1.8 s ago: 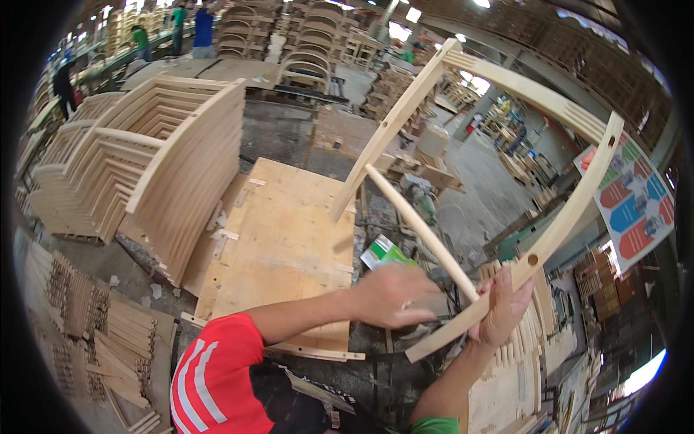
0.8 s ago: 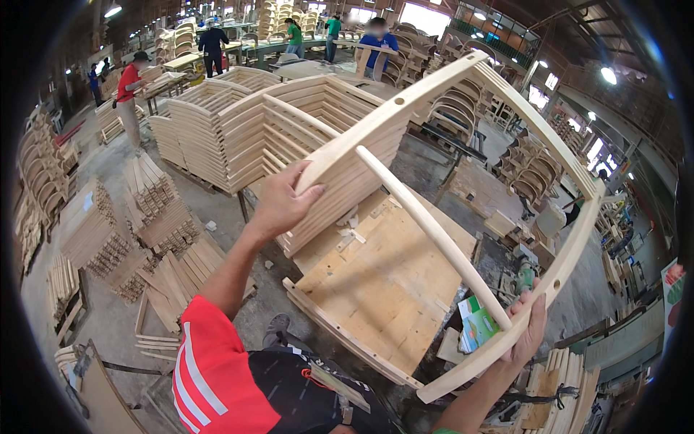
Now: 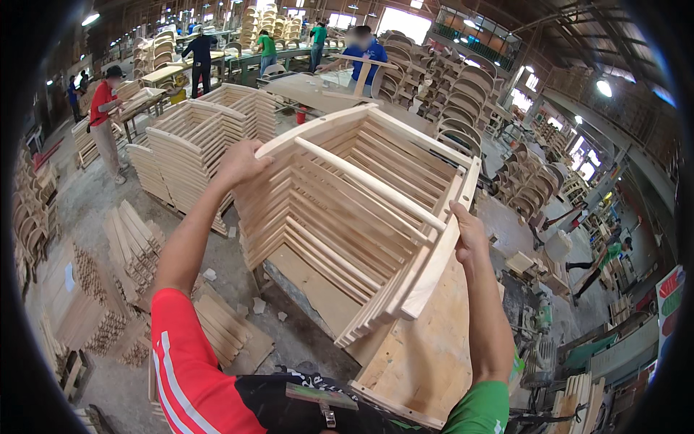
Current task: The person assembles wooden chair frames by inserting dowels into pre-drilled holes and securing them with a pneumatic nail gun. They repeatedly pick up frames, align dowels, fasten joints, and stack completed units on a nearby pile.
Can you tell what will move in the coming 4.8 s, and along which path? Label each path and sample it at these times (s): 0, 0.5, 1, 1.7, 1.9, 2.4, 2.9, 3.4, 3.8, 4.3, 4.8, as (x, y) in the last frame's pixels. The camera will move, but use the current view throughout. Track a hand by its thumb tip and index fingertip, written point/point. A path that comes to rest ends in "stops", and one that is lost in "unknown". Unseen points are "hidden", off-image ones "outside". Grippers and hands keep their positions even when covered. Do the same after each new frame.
left hand: (272, 161)/(268, 154) (270, 157)/(264, 152) (268, 160)/(263, 153) (249, 155)/(244, 140) (285, 203)/(293, 191) outside outside outside outside outside outside
right hand: (452, 201)/(445, 206) (442, 203)/(444, 218) (447, 206)/(451, 223) (468, 290)/(464, 292) (434, 383)/(430, 387) outside unknown

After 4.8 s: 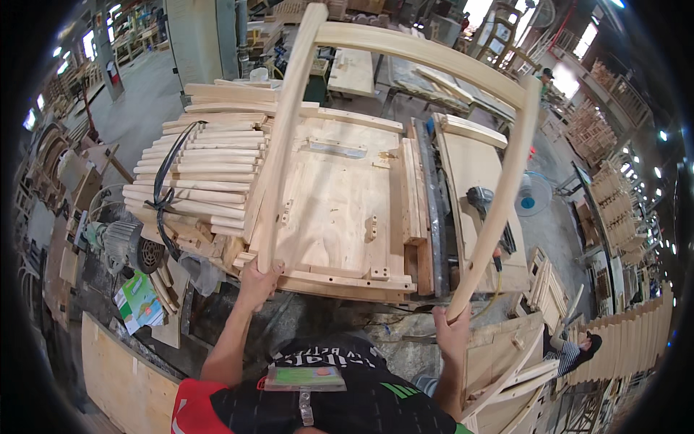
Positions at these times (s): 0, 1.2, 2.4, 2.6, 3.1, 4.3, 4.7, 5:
U-shaped wooden chair frame: (425, 52) (338, 132) (335, 141) stops
round wooden dowel: hidden hidden hidden hidden hidden (333, 219) (316, 219) (313, 222)
left hand: (281, 261)/(279, 265) (257, 251)/(244, 244) (253, 260)/(244, 256) (266, 254)/(254, 251) (278, 252)/(269, 253) (328, 211)/(333, 215) (308, 214)/(314, 219) (310, 216)/(315, 222)
right hand: (446, 308)/(462, 294) (396, 263)/(403, 265) (377, 236)/(387, 227) (288, 208)/(288, 195) (240, 201)/(246, 197) (398, 230)/(397, 231) (366, 230)/(363, 221) (363, 233)/(361, 224)

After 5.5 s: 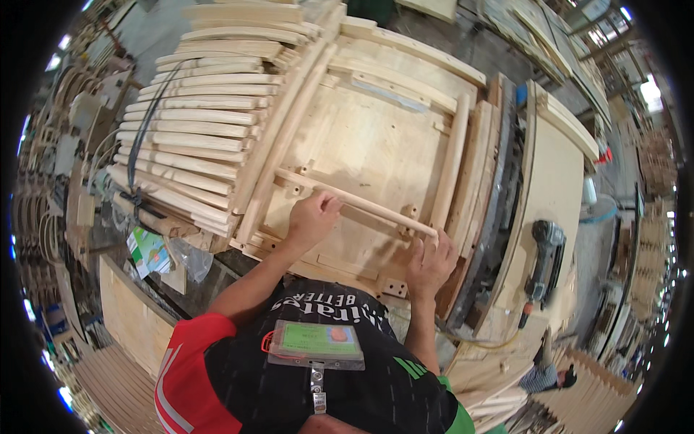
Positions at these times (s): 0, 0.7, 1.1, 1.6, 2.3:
left hand: (342, 200)/(337, 200) (399, 223)/(397, 208) (397, 223)/(396, 209) (394, 225)/(392, 212) (393, 222)/(386, 207)
right hand: (416, 241)/(432, 231) (424, 260)/(437, 254) (424, 261)/(438, 255) (422, 265)/(437, 257) (417, 261)/(433, 255)

